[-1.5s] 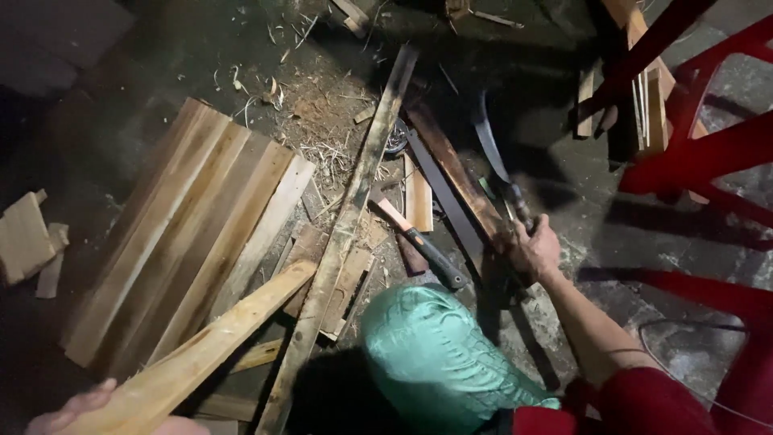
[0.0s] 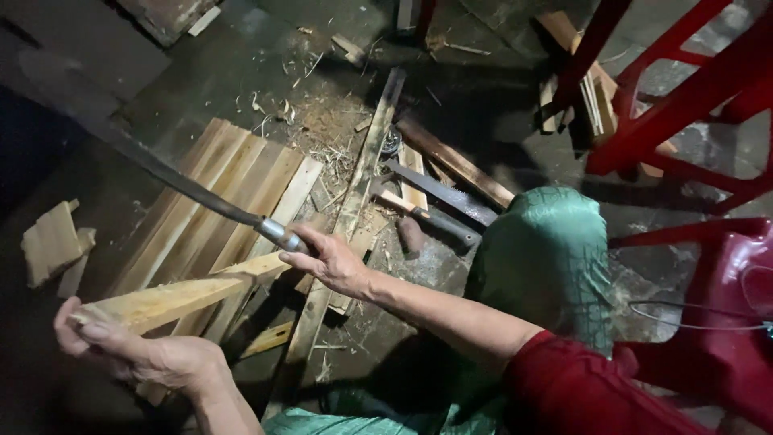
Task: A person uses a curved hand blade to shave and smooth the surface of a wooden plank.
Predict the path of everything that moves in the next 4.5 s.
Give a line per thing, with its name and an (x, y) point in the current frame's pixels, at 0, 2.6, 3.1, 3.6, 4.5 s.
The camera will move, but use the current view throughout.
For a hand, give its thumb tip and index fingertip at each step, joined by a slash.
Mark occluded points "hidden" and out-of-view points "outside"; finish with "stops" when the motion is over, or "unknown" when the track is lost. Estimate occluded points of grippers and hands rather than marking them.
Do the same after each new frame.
curved billhook blade with wooden handle: (199, 196) (273, 309) (281, 301) (255, 307) (289, 267)
long pale yellow wooden plank: (193, 294) hidden hidden hidden (187, 266)
right hand: (285, 258)/(280, 236) (338, 314)/(354, 308) (341, 315)/(356, 308) (334, 308)/(343, 298) (342, 288)/(350, 293)

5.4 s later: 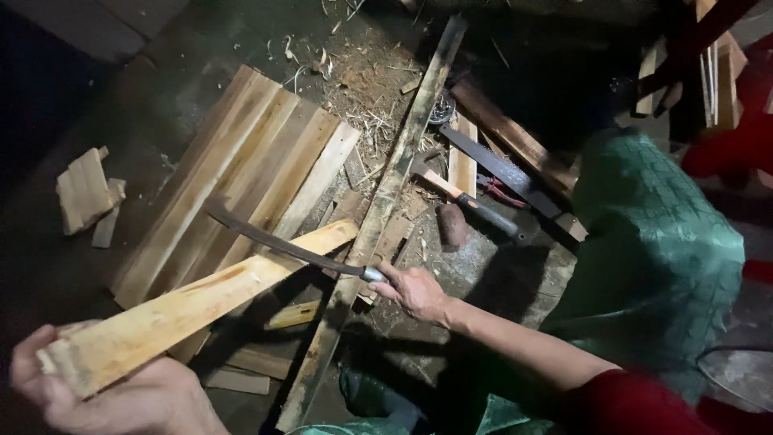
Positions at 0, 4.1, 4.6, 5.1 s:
curved billhook blade with wooden handle: (308, 256) (295, 299) (324, 266) (309, 278)
right hand: (372, 288)/(377, 274) (371, 319)/(377, 316) (378, 300)/(388, 297) (375, 304)/(386, 301)

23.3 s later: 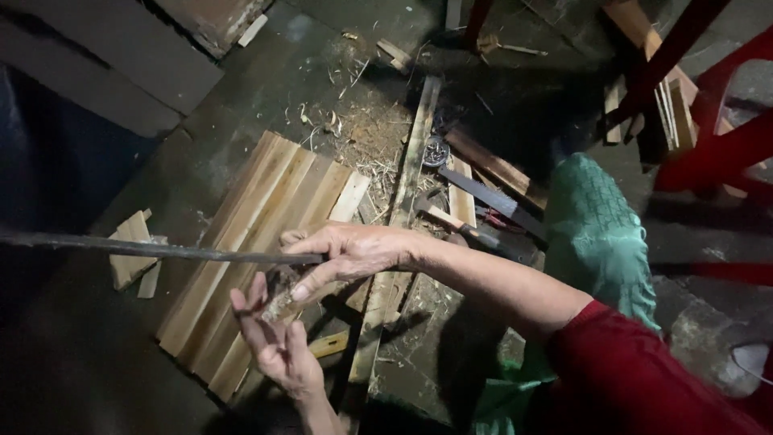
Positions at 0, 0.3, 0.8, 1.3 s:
curved billhook blade with wooden handle: (205, 254) (239, 206) (218, 224) (267, 176)
long pale yellow wooden plank: (296, 290) (302, 299) (300, 313) (316, 315)
left hand: (288, 325)/(239, 294) (279, 323)/(261, 324) (314, 323)/(285, 324) (296, 342)/(269, 347)
right hand: (306, 295)/(284, 293) (303, 279)/(287, 277) (315, 336)/(289, 298) (332, 259)/(341, 268)

